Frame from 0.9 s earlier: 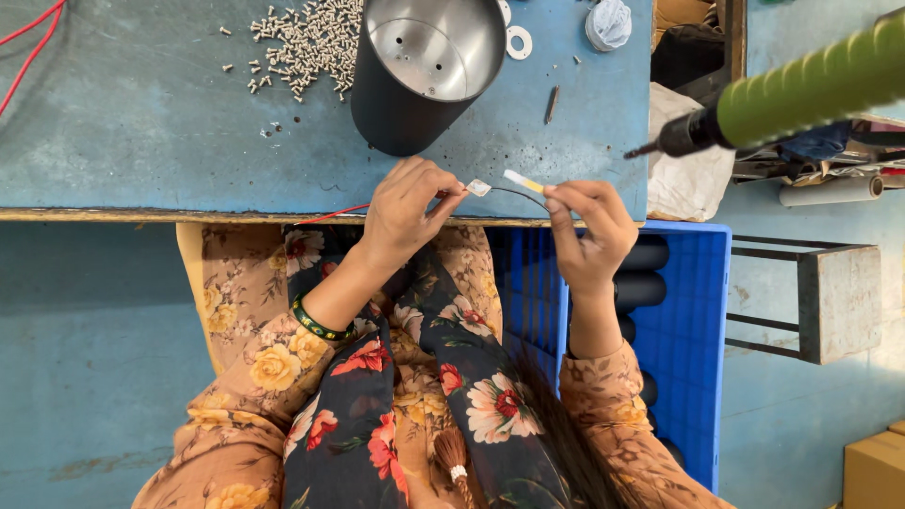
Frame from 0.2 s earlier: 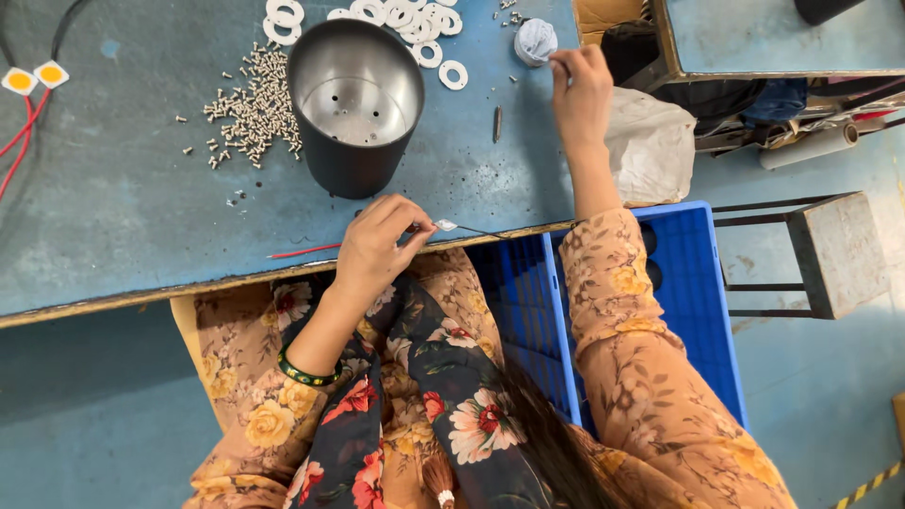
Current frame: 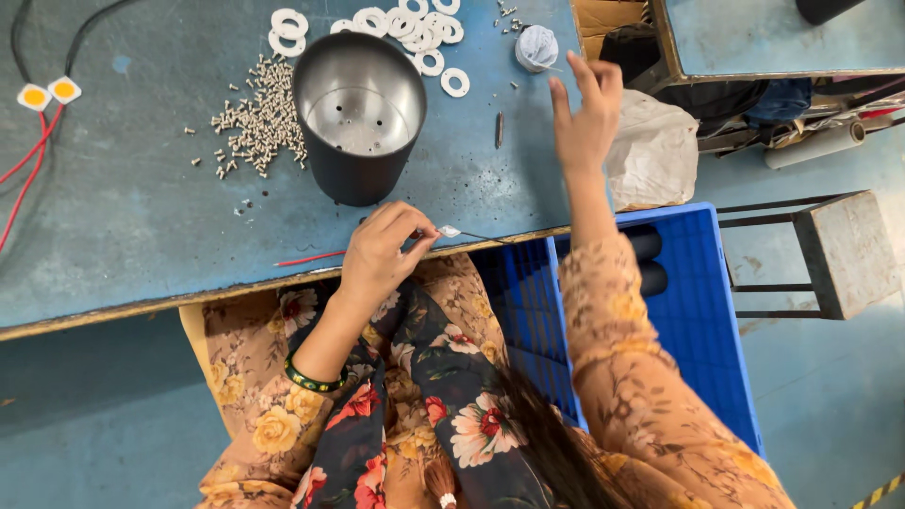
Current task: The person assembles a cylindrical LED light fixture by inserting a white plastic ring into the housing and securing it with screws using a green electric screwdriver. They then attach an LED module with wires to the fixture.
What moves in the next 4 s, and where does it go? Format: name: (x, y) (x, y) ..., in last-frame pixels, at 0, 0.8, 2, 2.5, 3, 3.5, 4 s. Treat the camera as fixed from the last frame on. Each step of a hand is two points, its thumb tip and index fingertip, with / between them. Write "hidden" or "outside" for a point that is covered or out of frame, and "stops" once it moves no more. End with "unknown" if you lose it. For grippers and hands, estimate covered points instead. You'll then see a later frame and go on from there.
LED module with red and black wires: (448, 230) (413, 231) (409, 229) (395, 261) (376, 304) (436, 236) (427, 226)
left hand: (433, 237)/(424, 232) (401, 233)/(390, 234) (396, 232)/(384, 235) (331, 289)/(334, 275) (331, 316)/(318, 299) (358, 288)/(347, 256) (370, 256)/(365, 244)
right hand: (555, 73)/(562, 64) outside outside/(516, 495) (406, 325)/(413, 305) (429, 309)/(427, 290) (476, 228)/(479, 221) (463, 243)/(456, 242)

